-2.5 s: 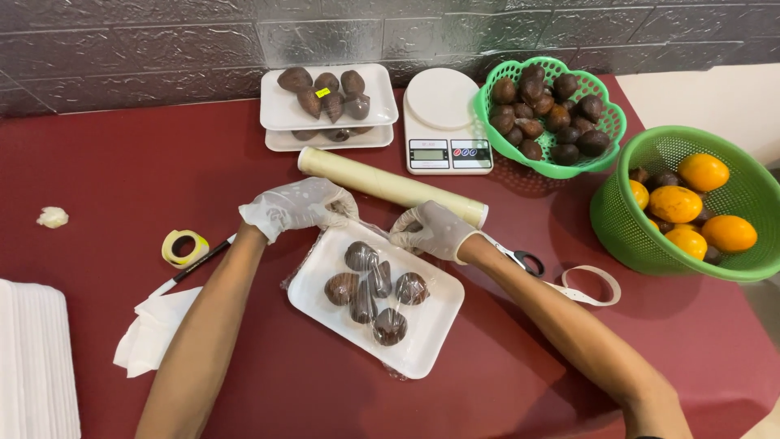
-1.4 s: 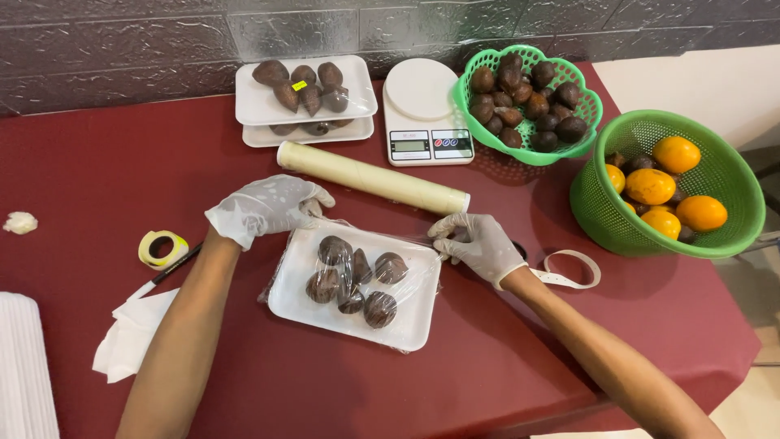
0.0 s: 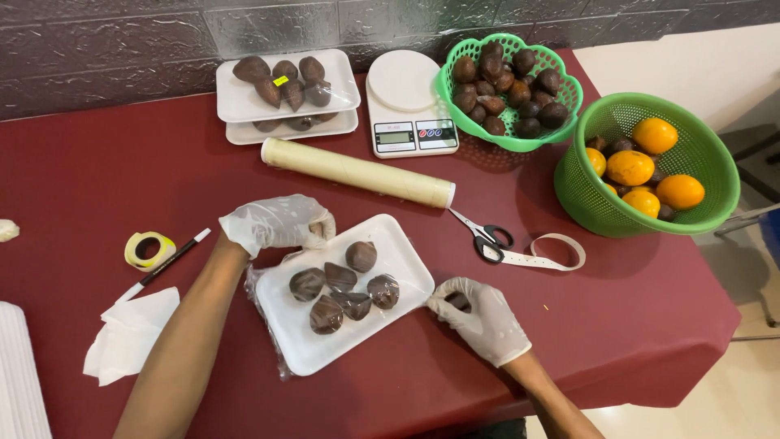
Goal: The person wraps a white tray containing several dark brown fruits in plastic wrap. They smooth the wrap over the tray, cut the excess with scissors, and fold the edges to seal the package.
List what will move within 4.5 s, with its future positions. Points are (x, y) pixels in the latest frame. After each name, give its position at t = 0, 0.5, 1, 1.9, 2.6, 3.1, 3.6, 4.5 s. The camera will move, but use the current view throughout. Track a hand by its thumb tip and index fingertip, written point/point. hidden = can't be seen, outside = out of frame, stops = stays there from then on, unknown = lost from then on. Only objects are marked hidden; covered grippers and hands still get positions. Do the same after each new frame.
left hand: (349, 226)/(350, 231) (369, 219)/(385, 200) (381, 220)/(386, 220) (372, 209)/(373, 204) (331, 220)/(333, 215) (332, 218)/(333, 212) (330, 219)/(333, 213) (330, 232)/(336, 224)
right hand: (430, 301)/(434, 309) (432, 283)/(435, 278) (443, 272)/(445, 274) (431, 268)/(424, 262) (414, 236)/(414, 226) (357, 220)/(360, 214) (362, 218)/(363, 216) (360, 231)/(352, 223)

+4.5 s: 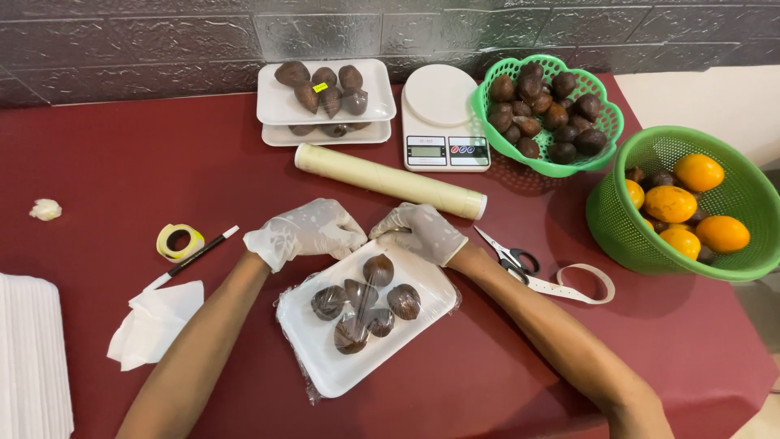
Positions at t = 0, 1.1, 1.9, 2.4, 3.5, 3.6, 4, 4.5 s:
left hand: (354, 241)/(360, 232) (341, 245)/(346, 237) (323, 267)/(325, 260) (315, 278)/(316, 271) (400, 223)/(402, 221) (397, 221)/(396, 218) (395, 232)/(406, 226) (404, 229)/(409, 227)
right hand: (382, 241)/(375, 232) (411, 249)/(411, 238) (426, 264)/(427, 249) (425, 246)/(426, 225) (418, 238)/(420, 232) (421, 238)/(422, 231) (425, 237)/(419, 227) (409, 243)/(415, 232)

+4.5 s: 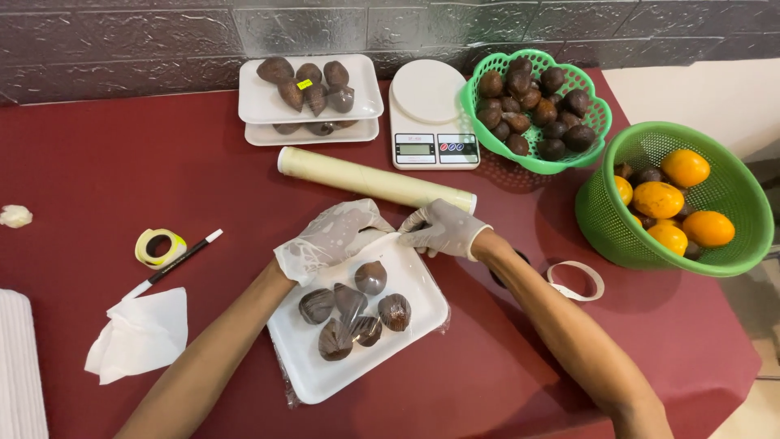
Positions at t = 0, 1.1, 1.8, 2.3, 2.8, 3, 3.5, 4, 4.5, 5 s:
left hand: (394, 232)/(399, 229) (365, 235)/(372, 224) (356, 242)/(362, 228) (361, 244)/(368, 227) (369, 248)/(374, 228) (370, 248)/(376, 228) (366, 243)/(370, 222) (369, 240)/(371, 224) (360, 237)/(369, 231) (346, 226)/(356, 222)
right hand: (399, 245)/(405, 233) (395, 241)/(379, 233) (399, 267)/(400, 260) (391, 240)/(389, 230) (387, 217)/(385, 217) (385, 232)/(385, 223) (384, 233)/(387, 207) (383, 234)/(389, 212) (382, 229)/(387, 207) (384, 228)/(385, 217)

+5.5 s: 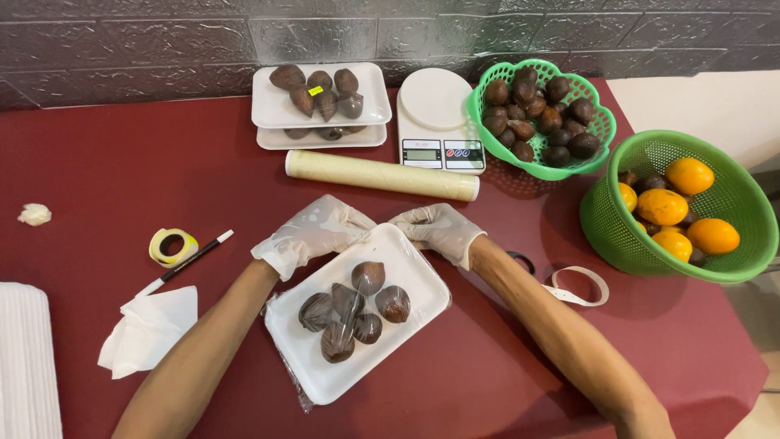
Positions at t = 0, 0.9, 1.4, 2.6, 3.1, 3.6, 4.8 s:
white foam tray of brown fruits covered in plastic wrap: (357, 313) (352, 307) (350, 303) (342, 301) (341, 295) (341, 293) (341, 287)
left hand: (323, 252)/(330, 248) (334, 253)/(337, 251) (330, 255)/(333, 253) (378, 206)/(375, 211) (379, 207)/(376, 213) (376, 206)/(374, 211) (371, 198)/(370, 206)
right hand: (389, 229)/(387, 223) (387, 213)/(383, 217) (388, 226)/(390, 224) (377, 219)/(371, 225) (396, 223)/(396, 222) (391, 224)/(393, 223) (391, 218)/(373, 223)

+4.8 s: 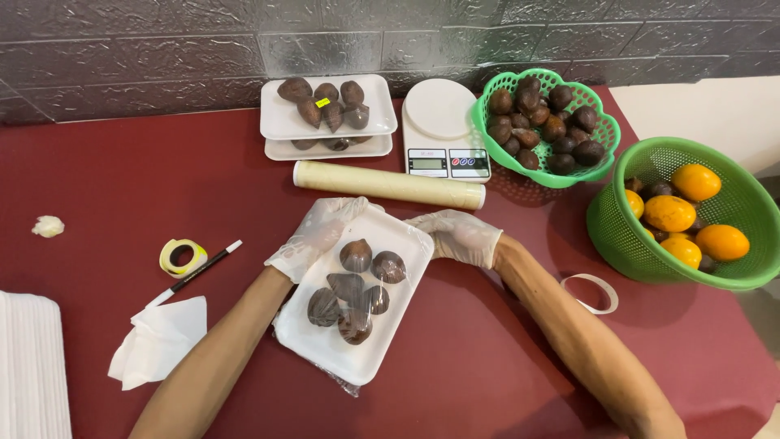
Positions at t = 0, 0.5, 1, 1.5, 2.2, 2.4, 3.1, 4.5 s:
white foam tray of brown fruits covered in plastic wrap: (355, 294) (359, 296) (358, 289) (358, 289) (364, 281) (368, 280) (383, 303) (386, 304)
left hand: (384, 205)/(383, 213) (383, 205)/(384, 206) (375, 203)/(376, 205) (381, 204)/(383, 204) (374, 191)/(374, 199) (373, 194)/(376, 200) (375, 224)/(381, 221) (383, 222)/(384, 219)
right hand: (404, 224)/(386, 230) (411, 209)/(395, 229) (415, 220)/(417, 221) (401, 226)/(403, 218) (410, 209)/(400, 220) (403, 206)/(402, 220) (399, 217)/(399, 223) (394, 224)/(390, 227)

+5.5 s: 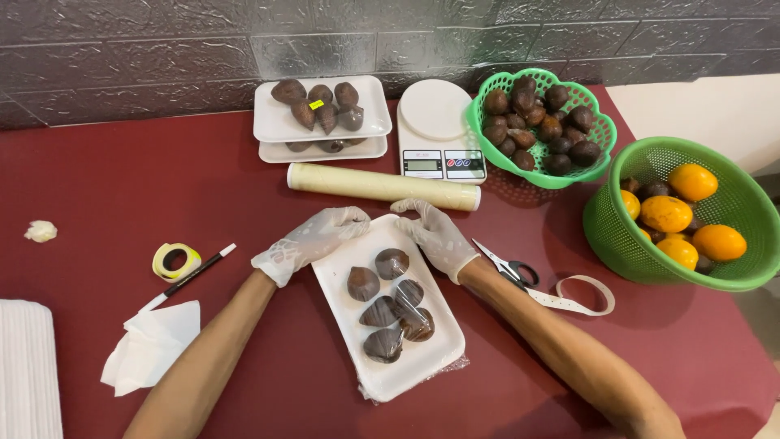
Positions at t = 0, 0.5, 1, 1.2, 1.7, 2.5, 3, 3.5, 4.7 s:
white foam tray of brown fruits covered in plastic wrap: (388, 306) (387, 292) (388, 293) (389, 295) (391, 295) (392, 303) (393, 303) (393, 299) (336, 288)
left hand: (367, 222)/(373, 221) (367, 222)/(372, 218) (372, 220)/(376, 215) (375, 218)/(380, 209) (380, 220)/(386, 207) (382, 229)/(386, 221) (388, 228)/(390, 210) (380, 223)/(388, 208) (318, 216)/(311, 222)
right hand: (400, 221)/(398, 212) (393, 223)/(398, 224) (400, 217)/(399, 229) (401, 218)/(400, 232) (394, 219)/(382, 207) (387, 216)/(380, 222) (386, 220)/(376, 224) (396, 225)/(392, 236) (408, 241)/(409, 245)

